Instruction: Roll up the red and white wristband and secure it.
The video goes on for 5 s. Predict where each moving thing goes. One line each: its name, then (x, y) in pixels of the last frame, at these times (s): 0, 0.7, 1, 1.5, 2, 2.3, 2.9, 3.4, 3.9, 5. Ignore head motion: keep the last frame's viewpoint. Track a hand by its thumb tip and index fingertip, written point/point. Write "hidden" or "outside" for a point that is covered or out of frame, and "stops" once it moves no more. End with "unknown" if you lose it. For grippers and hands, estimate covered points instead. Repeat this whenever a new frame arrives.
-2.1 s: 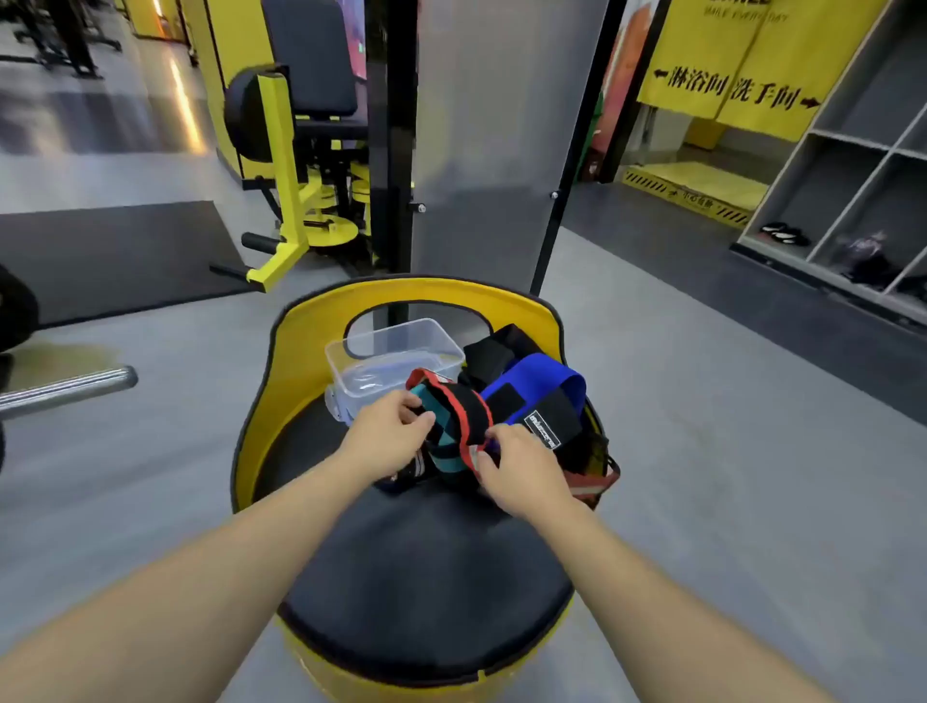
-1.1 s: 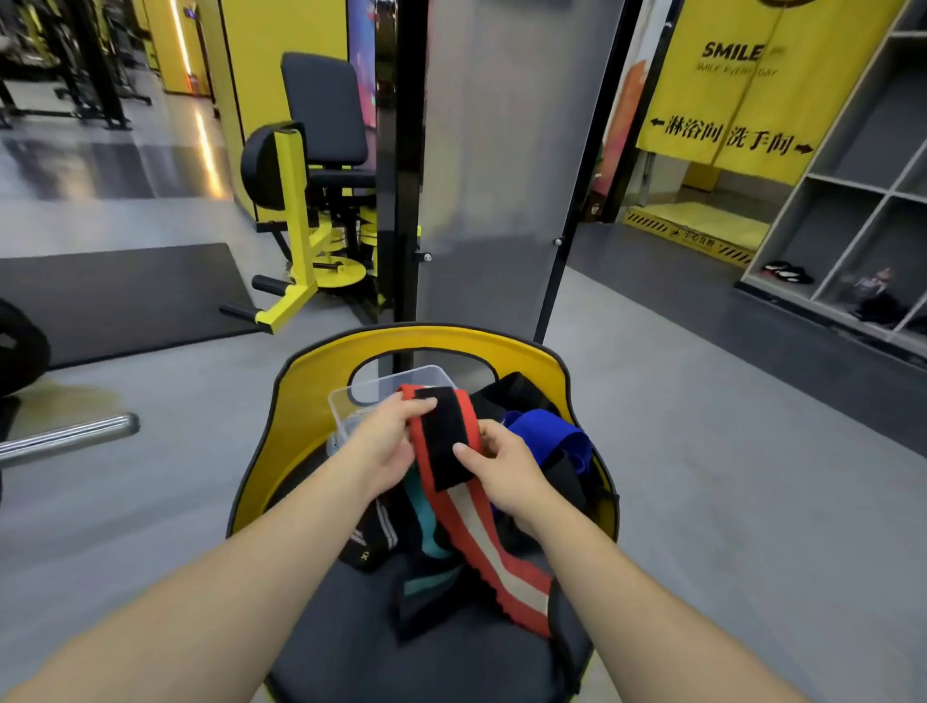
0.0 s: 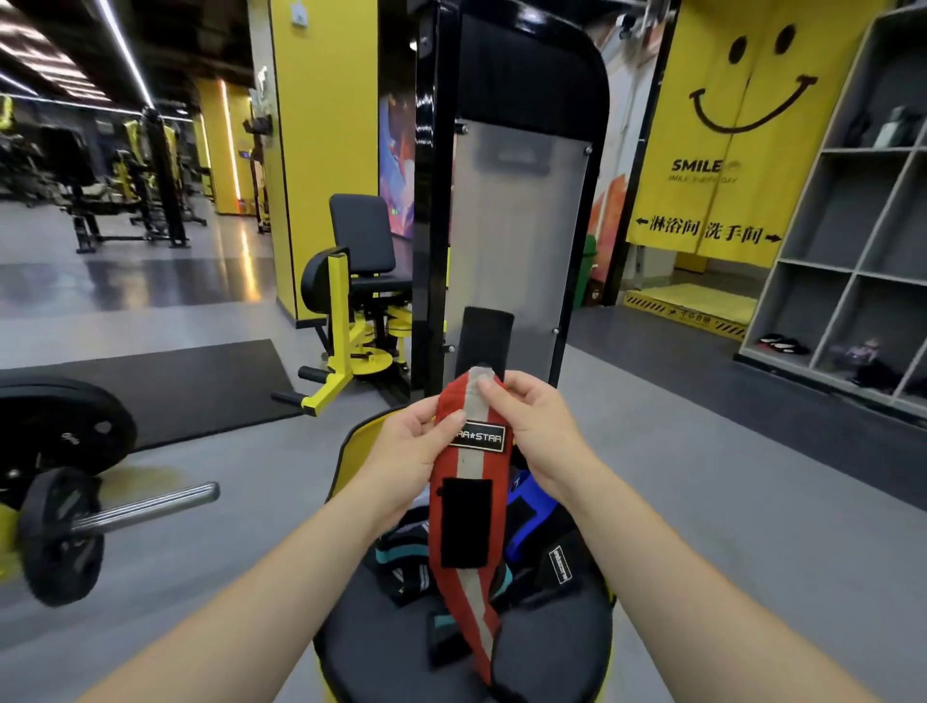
red and white wristband: (468, 515) (436, 539) (370, 566) (348, 578) (348, 580) (394, 554) (423, 521) (441, 484) (436, 480) (451, 477)
black and teal wristband: (413, 558) (413, 558) (413, 558) (444, 572) (441, 534) (461, 517) (480, 506) (501, 489) (504, 493) (498, 483)
left hand: (464, 416)/(477, 400) (439, 397)/(447, 405) (359, 431)/(369, 450) (349, 485)/(354, 521) (361, 496)/(367, 526) (393, 474)/(403, 486) (462, 402)/(462, 384) (466, 370)/(484, 379) (441, 341)/(462, 355) (453, 320)/(482, 325)
right hand: (480, 380)/(470, 391) (447, 365)/(430, 380) (456, 456)/(437, 455) (419, 558)/(413, 545) (419, 501)/(430, 486) (445, 470)/(441, 426) (484, 424)/(497, 405) (517, 356)/(509, 352) (514, 355)/(503, 365) (474, 323)/(492, 342)

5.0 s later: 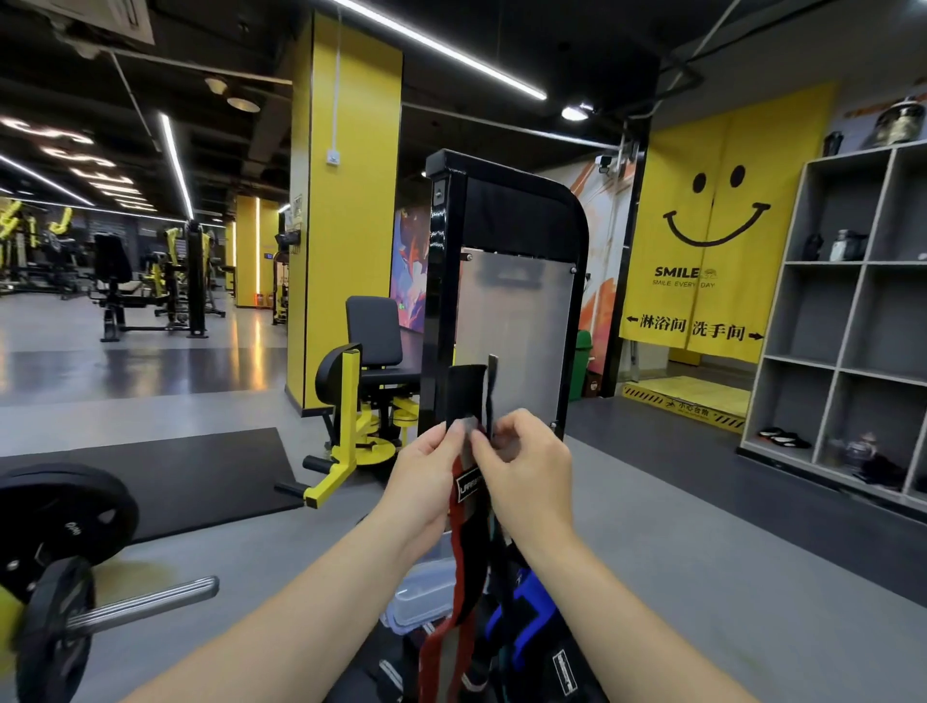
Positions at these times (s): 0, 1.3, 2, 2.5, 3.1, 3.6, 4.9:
red and white wristband: (458, 558) (424, 642) (431, 529) (462, 589) (508, 677) (429, 665) hidden
black and teal wristband: (495, 558) (463, 562) (470, 559) (471, 566) (478, 565) (475, 560) (482, 585)
left hand: (461, 426)/(483, 430) (446, 425)/(471, 435) (434, 428)/(464, 432) (459, 435)/(489, 440) (471, 441)/(480, 426) (463, 428)/(456, 412) (443, 437)/(448, 444)
right hand: (477, 429)/(491, 444) (486, 445)/(488, 446) (502, 432)/(493, 425) (495, 436)/(491, 441) (495, 437)/(494, 428) (494, 443)/(494, 416) (480, 511)/(474, 495)

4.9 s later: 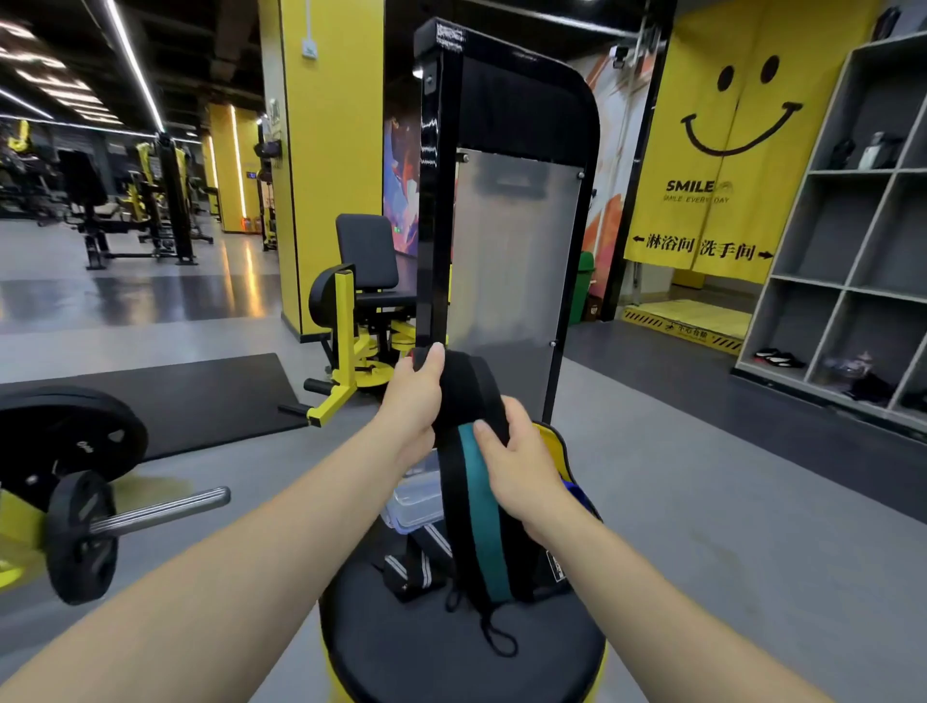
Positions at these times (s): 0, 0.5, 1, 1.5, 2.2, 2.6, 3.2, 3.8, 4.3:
red and white wristband: hidden hidden (451, 470) (454, 470) (456, 487) (457, 497) (480, 485) (478, 543) (475, 586)
black and teal wristband: (479, 486) (478, 490) (480, 476) (476, 480) (467, 514) (471, 482) (485, 585) (481, 649) outside
left hand: (438, 344)/(444, 353) (461, 379)/(467, 382) (464, 378)/(469, 367) (462, 407)/(466, 371) (451, 453)/(450, 425) (450, 429)/(445, 404) (482, 426)/(479, 423) (469, 606)/(470, 619) (458, 678)/(459, 678)
right hand: (478, 418)/(472, 402) (488, 406)/(486, 398) (486, 471)/(479, 460) (478, 504)/(474, 514) (475, 574)/(475, 562) (456, 552)/(484, 515) (480, 534)/(474, 521) (485, 604)/(476, 593) (482, 681)/(487, 674)

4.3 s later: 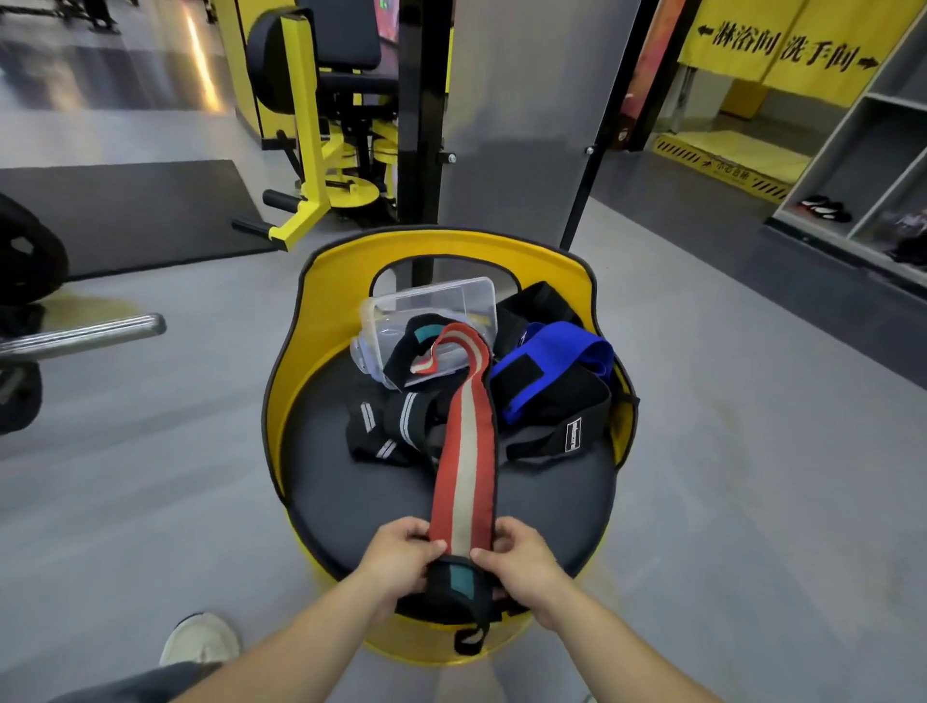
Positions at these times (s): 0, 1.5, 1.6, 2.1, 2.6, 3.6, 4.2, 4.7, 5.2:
black and teal wristband: (462, 580) (471, 550) (471, 549) (467, 550) (466, 554) (473, 560) (467, 560) (477, 565) (472, 551)
left hand: (441, 548)/(443, 547) (454, 530)/(461, 510) (452, 531)/(460, 519) (445, 529)/(437, 501) (445, 537)/(445, 487) (474, 561)/(464, 548) (451, 540)/(448, 540) (469, 554)/(463, 557) (447, 516)/(447, 525)
right hand: (471, 553)/(476, 544) (500, 518)/(493, 528) (496, 521)/(490, 525) (490, 525)/(492, 528) (493, 520)/(492, 540) (490, 562)/(483, 547) (490, 541)/(487, 540) (486, 570)/(485, 549) (490, 534)/(503, 521)

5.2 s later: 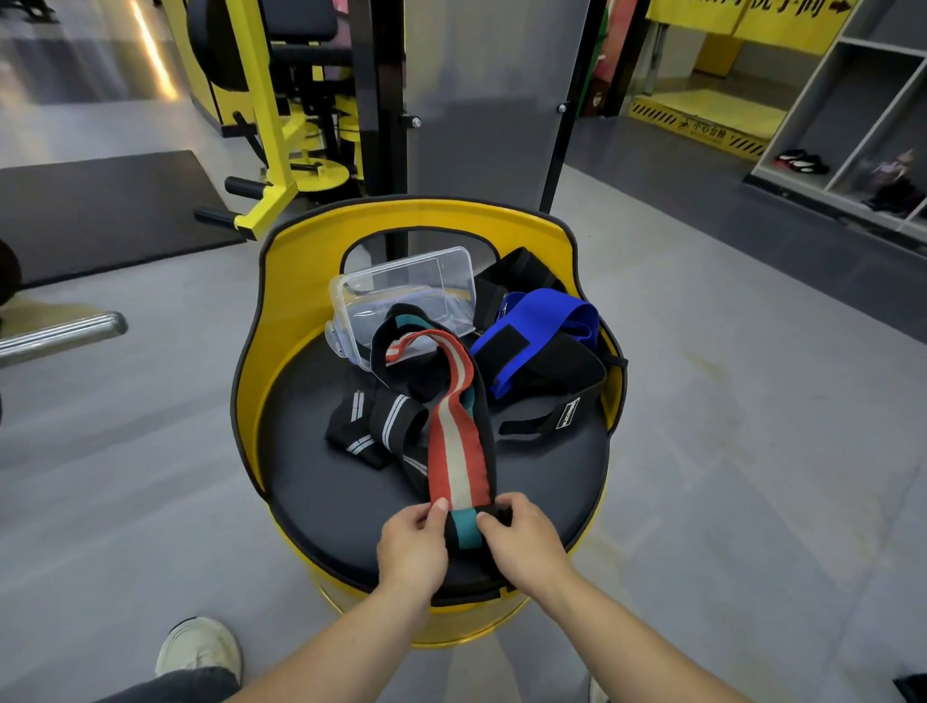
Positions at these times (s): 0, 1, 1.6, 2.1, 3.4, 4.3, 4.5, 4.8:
red and white wristband: (456, 428) (460, 433) (460, 435) (456, 427) (463, 402) (462, 400) (459, 409) (466, 404)
black and teal wristband: (465, 528) (465, 524) (473, 526) (471, 510) (455, 494) (445, 515) (448, 519) (449, 525)
left hand: (436, 494)/(438, 503) (441, 508)/(454, 493) (450, 509)/(455, 501) (454, 490)/(459, 491) (450, 468)/(427, 440) (437, 496)/(434, 464) (438, 501)/(435, 470) (442, 508)/(439, 475)
right hand: (482, 509)/(495, 494) (486, 516)/(481, 495) (496, 510)/(482, 503) (477, 497)/(484, 490) (495, 365)/(497, 357) (478, 303)/(474, 304) (459, 314)/(456, 322) (461, 317)/(459, 331)

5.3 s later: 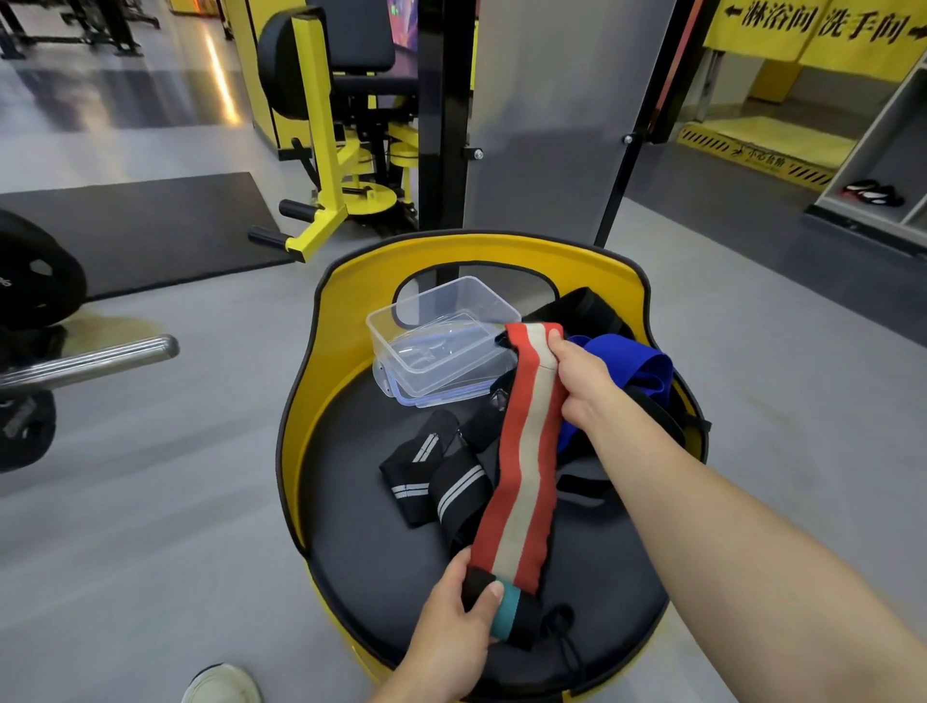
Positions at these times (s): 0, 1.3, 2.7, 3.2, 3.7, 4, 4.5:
black and teal wristband: (504, 610) (515, 597) (539, 595) (536, 592) (530, 580) (544, 572) (547, 567)
left hand: (497, 584)/(494, 545) (501, 569)/(507, 550) (517, 598)/(509, 549) (517, 584)/(498, 536) (511, 550)/(507, 530) (527, 550)/(539, 524) (542, 552)/(536, 513)
right hand: (545, 331)/(534, 347) (526, 602)/(531, 557) (565, 575)/(552, 563) (559, 579)/(550, 561) (545, 579)/(545, 545) (563, 549)/(555, 533) (567, 540)/(561, 531)

